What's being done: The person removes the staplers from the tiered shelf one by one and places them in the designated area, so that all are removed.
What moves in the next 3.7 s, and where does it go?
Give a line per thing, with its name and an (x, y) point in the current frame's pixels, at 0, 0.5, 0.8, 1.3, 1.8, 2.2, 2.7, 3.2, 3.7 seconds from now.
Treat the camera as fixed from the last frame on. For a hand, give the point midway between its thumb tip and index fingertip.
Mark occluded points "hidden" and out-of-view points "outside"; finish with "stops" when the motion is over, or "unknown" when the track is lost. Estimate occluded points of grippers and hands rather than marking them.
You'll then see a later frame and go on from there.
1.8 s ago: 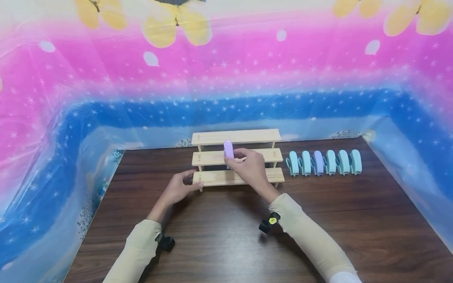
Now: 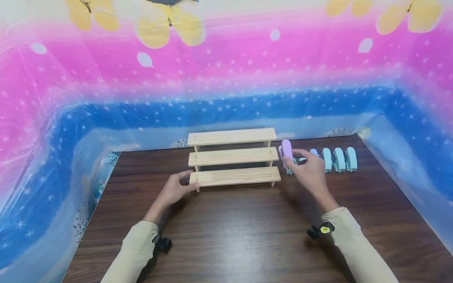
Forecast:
light purple stapler: (287, 151) (308, 151) (319, 152) (343, 150) (364, 149) (369, 151) (366, 155) stops
right hand: (280, 154) (301, 154) (311, 155) (335, 152) (353, 151) (358, 153) (356, 156) stops

